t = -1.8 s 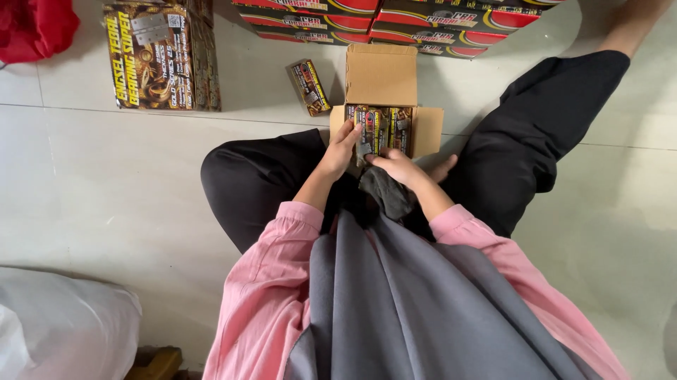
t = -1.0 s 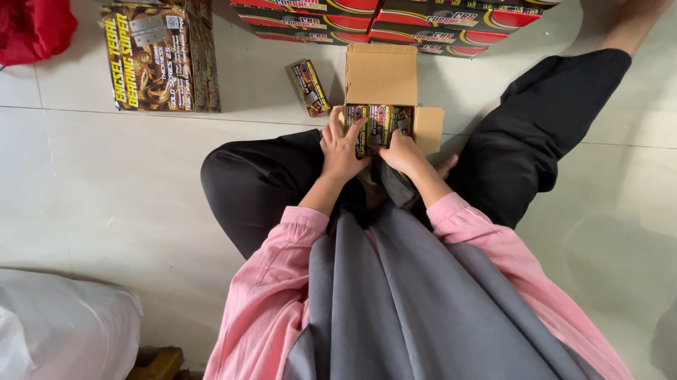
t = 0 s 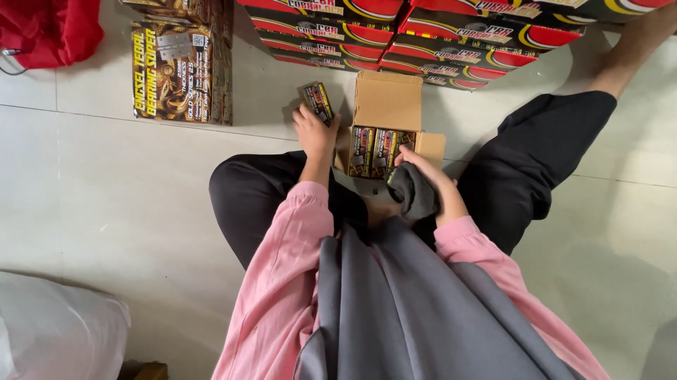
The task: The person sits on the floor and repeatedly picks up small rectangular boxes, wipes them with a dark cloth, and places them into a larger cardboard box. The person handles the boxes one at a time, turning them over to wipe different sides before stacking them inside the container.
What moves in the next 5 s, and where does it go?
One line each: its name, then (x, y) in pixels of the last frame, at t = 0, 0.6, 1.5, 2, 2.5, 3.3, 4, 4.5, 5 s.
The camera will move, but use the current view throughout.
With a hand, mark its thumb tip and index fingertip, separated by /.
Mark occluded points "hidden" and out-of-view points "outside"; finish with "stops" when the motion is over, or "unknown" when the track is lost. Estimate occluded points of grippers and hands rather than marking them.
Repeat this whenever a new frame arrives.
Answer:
small black and yellow printed box: (317, 104) (322, 113) (361, 160) (358, 160) (357, 153) (357, 161) (354, 162) (355, 156) (354, 152)
dark cloth: (413, 190) (399, 178) (380, 163) (371, 158) (358, 174) (376, 133) (375, 140) (378, 131) (371, 154)
left hand: (339, 118)/(302, 104) (337, 130)/(314, 124) (364, 166)/(360, 139) (347, 150)/(360, 146) (343, 145)/(363, 146) (348, 143)/(364, 147) (348, 146)/(360, 145) (344, 143)/(359, 145) (341, 142)/(358, 144)
right hand: (407, 195)/(407, 200) (405, 158)/(399, 151) (370, 159)/(374, 137) (369, 163)/(357, 159) (357, 178)/(348, 182) (371, 133)/(363, 131) (367, 143)/(357, 143) (374, 131)/(365, 129) (369, 155)/(358, 156)

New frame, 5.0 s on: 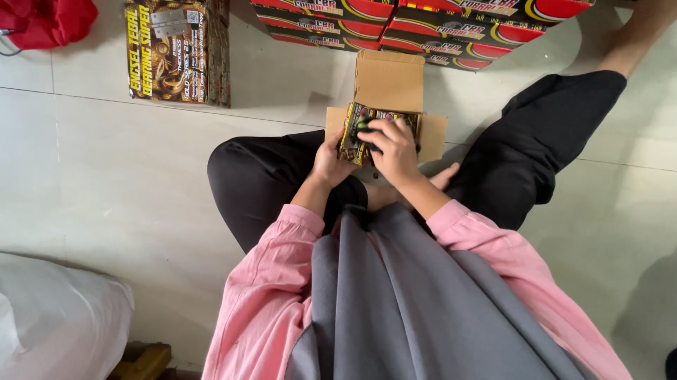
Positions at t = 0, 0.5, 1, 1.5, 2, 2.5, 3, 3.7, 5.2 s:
dark cloth: (374, 137) (367, 155) (399, 122) (392, 129) (390, 129) (393, 130) (388, 142) (372, 113) (356, 141)
left hand: (344, 125)/(361, 128) (347, 127)/(363, 129) (377, 149)/(369, 122) (372, 148)/(371, 125) (370, 147)/(369, 129) (370, 146)/(366, 128) (369, 144)/(361, 128) (341, 124)/(355, 137) (331, 127)/(342, 128)
right hand: (372, 138)/(361, 139) (366, 162)/(357, 163) (397, 109)/(395, 102) (384, 122)/(383, 116) (386, 122)/(384, 117) (387, 121)/(387, 117) (387, 118)/(388, 116) (365, 119)/(361, 101) (352, 145)/(356, 140)

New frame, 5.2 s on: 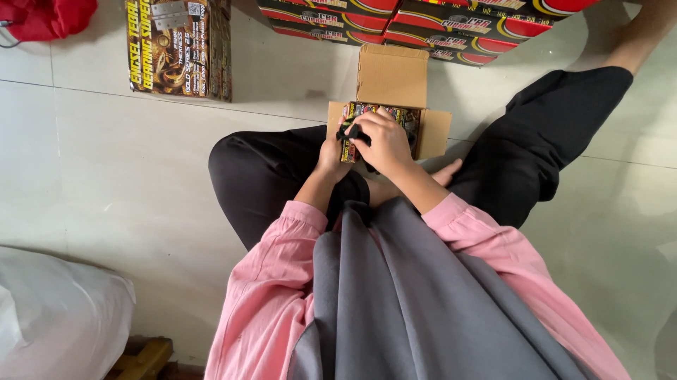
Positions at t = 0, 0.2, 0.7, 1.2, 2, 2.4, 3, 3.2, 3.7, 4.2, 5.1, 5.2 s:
small black and yellow printed box: (349, 137) (347, 134) (349, 131) (346, 119) (342, 123) (341, 123) (346, 132) (348, 131) (362, 155) (368, 157) (357, 138) (359, 135)
dark cloth: (359, 134) (354, 144) (358, 145) (386, 171) (365, 146) (371, 129) (378, 146) (369, 154) (395, 138) (413, 129) (378, 136) (369, 162)
left hand: (333, 120)/(344, 121) (340, 118)/(352, 125) (341, 114)/(350, 122) (342, 119)/(317, 101) (339, 122)/(333, 119) (340, 122)/(333, 122) (347, 129)/(341, 112) (341, 116)/(355, 115) (368, 143)/(375, 141) (374, 146)/(389, 131) (347, 122)/(368, 124) (344, 113)/(363, 110)
right hand: (354, 138)/(358, 132) (351, 144)/(353, 142) (354, 148)/(353, 143) (384, 158)/(387, 148) (359, 148)/(353, 150) (365, 130)/(364, 130) (376, 128)/(379, 121) (362, 151)/(361, 149) (384, 120)/(379, 110) (410, 110)/(409, 96) (368, 140)/(367, 136) (364, 172)/(361, 170)

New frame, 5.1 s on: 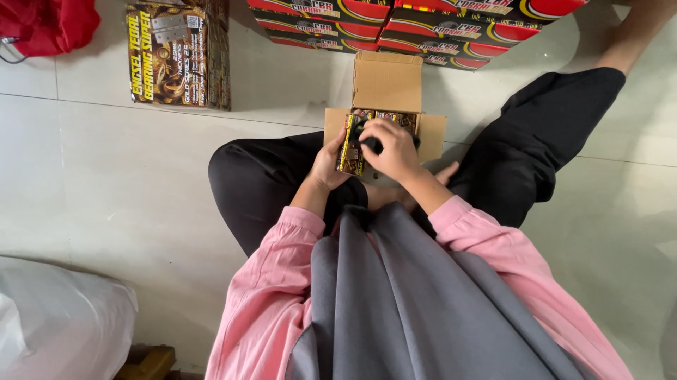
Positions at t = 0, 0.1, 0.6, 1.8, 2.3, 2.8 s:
dark cloth: (372, 140) (364, 167) (375, 121) (356, 162) (377, 152) (375, 124)
left hand: (343, 128)/(364, 130) (339, 119)/(358, 116) (355, 131)/(356, 111) (341, 128)/(338, 106) (329, 113)/(346, 117) (348, 125)/(365, 129)
right hand: (363, 145)/(362, 141) (360, 176)/(357, 174) (367, 126)/(364, 120) (350, 166)/(350, 165) (372, 161)/(369, 154) (365, 118)/(363, 116)

